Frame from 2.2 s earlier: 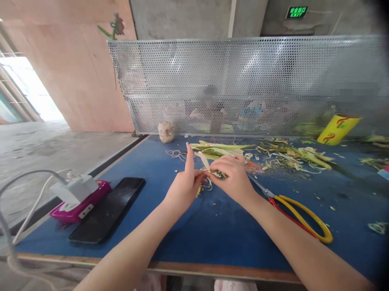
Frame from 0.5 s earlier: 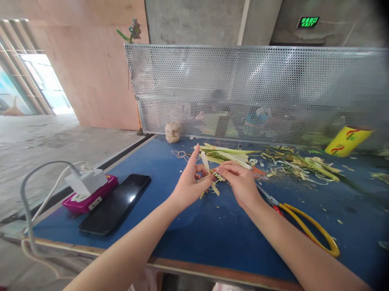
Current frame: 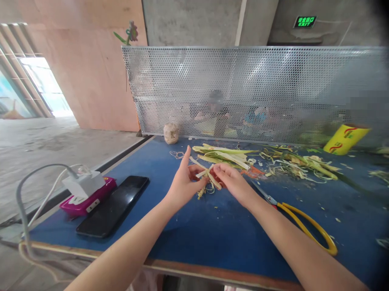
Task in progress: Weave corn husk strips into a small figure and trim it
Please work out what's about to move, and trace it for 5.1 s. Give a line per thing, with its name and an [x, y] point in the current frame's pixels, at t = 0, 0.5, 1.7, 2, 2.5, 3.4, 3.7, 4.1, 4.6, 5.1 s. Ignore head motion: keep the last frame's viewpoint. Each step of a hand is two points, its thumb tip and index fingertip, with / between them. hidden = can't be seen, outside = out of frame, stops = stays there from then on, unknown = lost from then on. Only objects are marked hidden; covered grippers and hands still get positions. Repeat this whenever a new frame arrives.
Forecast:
woven corn husk figure: [207, 172] [210, 172] [206, 172] [205, 171] [204, 171] [214, 168] [213, 168] [214, 169] [213, 169] [212, 165]
left hand: [211, 179]/[190, 147] [208, 175]/[183, 143] [204, 167]/[185, 147] [205, 170]/[194, 148] [205, 166]/[180, 144] [213, 174]/[194, 149] [210, 173]/[193, 147] [205, 175]/[193, 144] [207, 176]/[196, 146] [207, 171]/[194, 152]
right hand: [211, 169]/[210, 175] [213, 175]/[223, 185] [208, 173]/[208, 178] [206, 170]/[211, 179] [210, 169]/[210, 178] [215, 165]/[221, 175] [213, 176]/[208, 167] [210, 178]/[206, 170] [213, 171]/[212, 173] [215, 168]/[213, 169]

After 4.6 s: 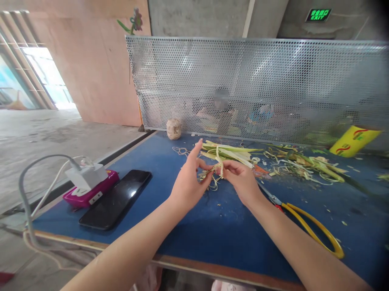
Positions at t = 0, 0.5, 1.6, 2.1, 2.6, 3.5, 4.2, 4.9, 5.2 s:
woven corn husk figure: [218, 166] [216, 162] [217, 172] [217, 172] [218, 170] [213, 168] [209, 173] stops
left hand: [211, 173]/[202, 142] [211, 167]/[198, 147] [216, 185]/[203, 155] [221, 180]/[205, 155] [218, 175]/[204, 155] [218, 177]/[209, 157] [210, 174]/[202, 146] [209, 175]/[191, 142] [208, 175]/[194, 142]
right hand: [217, 168]/[216, 170] [220, 165]/[217, 166] [218, 170]/[219, 173] [218, 168]/[217, 173] [220, 164]/[223, 168] [223, 163]/[220, 163] [212, 173]/[212, 173] [211, 175]/[207, 173] [212, 175]/[207, 175]

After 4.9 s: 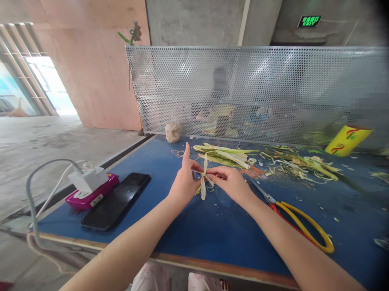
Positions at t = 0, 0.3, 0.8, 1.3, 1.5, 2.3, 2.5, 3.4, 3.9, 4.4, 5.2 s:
woven corn husk figure: [204, 175] [204, 177] [201, 181] [204, 179] [208, 176] [208, 180] [208, 181] [206, 188] [207, 180] [206, 174] [207, 175]
left hand: [206, 176]/[187, 144] [204, 177]/[190, 144] [206, 181]/[190, 147] [213, 187]/[200, 154] [210, 180]/[201, 152] [210, 176]/[200, 150] [210, 177]/[199, 150] [212, 183]/[207, 157] [214, 174]/[207, 159] [211, 171]/[202, 156] [208, 175]/[201, 157]
right hand: [208, 176]/[203, 174] [208, 176]/[203, 176] [206, 180]/[200, 180] [209, 177]/[206, 178] [213, 174]/[209, 175] [214, 177]/[212, 180] [216, 175]/[214, 178] [233, 164]/[230, 166] [289, 156]/[307, 146] [217, 173]/[212, 174] [210, 173]/[209, 172]

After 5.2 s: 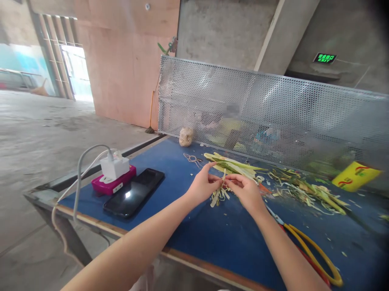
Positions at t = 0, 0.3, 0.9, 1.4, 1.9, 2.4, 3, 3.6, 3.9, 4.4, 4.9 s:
woven corn husk figure: [221, 183] [222, 189] [221, 188] [224, 192] [221, 189] [223, 186] [224, 181] [221, 175] [221, 172] [215, 168] [218, 168]
red and yellow scissors: [294, 238] [294, 238] [294, 238] [294, 238] [294, 238] [294, 238] [294, 238] [292, 237] [290, 236] [303, 219] [265, 212]
left hand: [224, 182]/[217, 165] [224, 185]/[218, 166] [217, 183]/[216, 166] [223, 183]/[221, 165] [219, 179]/[212, 164] [225, 189]/[221, 168] [224, 185]/[218, 164] [221, 182]/[217, 160] [220, 180]/[215, 159] [216, 173]/[206, 157] [217, 173]/[211, 157]
right hand: [225, 181]/[224, 181] [227, 183]/[226, 183] [226, 187]/[226, 186] [226, 185]/[227, 186] [225, 185]/[225, 187] [228, 183]/[229, 185] [232, 179]/[232, 181] [303, 241]/[306, 246] [298, 248]/[300, 251] [290, 221]/[299, 220] [257, 212]/[262, 207]

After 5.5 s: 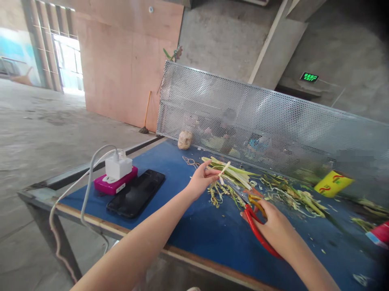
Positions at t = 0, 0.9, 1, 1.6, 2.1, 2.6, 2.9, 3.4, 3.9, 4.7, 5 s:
woven corn husk figure: [221, 173] [225, 180] [225, 180] [225, 181] [219, 177] [216, 174] [214, 175] [213, 173] [212, 170] [210, 171] [210, 172]
red and yellow scissors: [252, 210] [253, 205] [253, 205] [254, 208] [270, 227] stops
left hand: [219, 178]/[213, 161] [222, 183]/[215, 164] [222, 182]/[215, 164] [222, 184]/[211, 166] [218, 180]/[210, 165] [216, 179]/[208, 164] [214, 179]/[207, 165] [213, 176]/[205, 163] [212, 173]/[205, 160] [208, 175]/[205, 161] [208, 176]/[206, 162]
right hand: [245, 212]/[251, 210] [249, 208]/[257, 205] [250, 208]/[258, 206] [251, 211]/[261, 212] [261, 222]/[274, 232] [231, 212]/[222, 211] [223, 208]/[213, 209] [233, 200]/[224, 201] [239, 192]/[238, 190] [242, 191]/[236, 189] [246, 181]/[247, 176]

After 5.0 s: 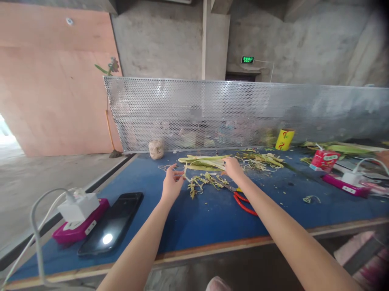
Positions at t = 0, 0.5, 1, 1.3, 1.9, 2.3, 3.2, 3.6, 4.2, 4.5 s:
woven corn husk figure: [185, 174] [185, 175] [189, 176] [198, 181] [188, 177] [194, 182] [200, 177] [198, 177] [197, 179] [186, 176]
thin corn husk strip: hidden [210, 168] [201, 163] [201, 171] [203, 170] [209, 168] [203, 166] [202, 161] [202, 171] [213, 162]
left hand: [183, 178]/[178, 166] [183, 179]/[180, 166] [195, 177]/[186, 163] [201, 179]/[200, 167] [192, 175]/[182, 161] [195, 185]/[202, 164] [206, 177]/[204, 161] [200, 175]/[199, 164] [197, 179]/[199, 166] [197, 183]/[200, 169]
right hand: [219, 167]/[220, 163] [211, 166]/[212, 162] [206, 171]/[203, 165] [206, 178]/[201, 174] [211, 168]/[209, 165] [214, 165]/[212, 164] [207, 176]/[201, 171] [205, 174]/[200, 170] [204, 178]/[200, 176] [223, 167]/[218, 168]

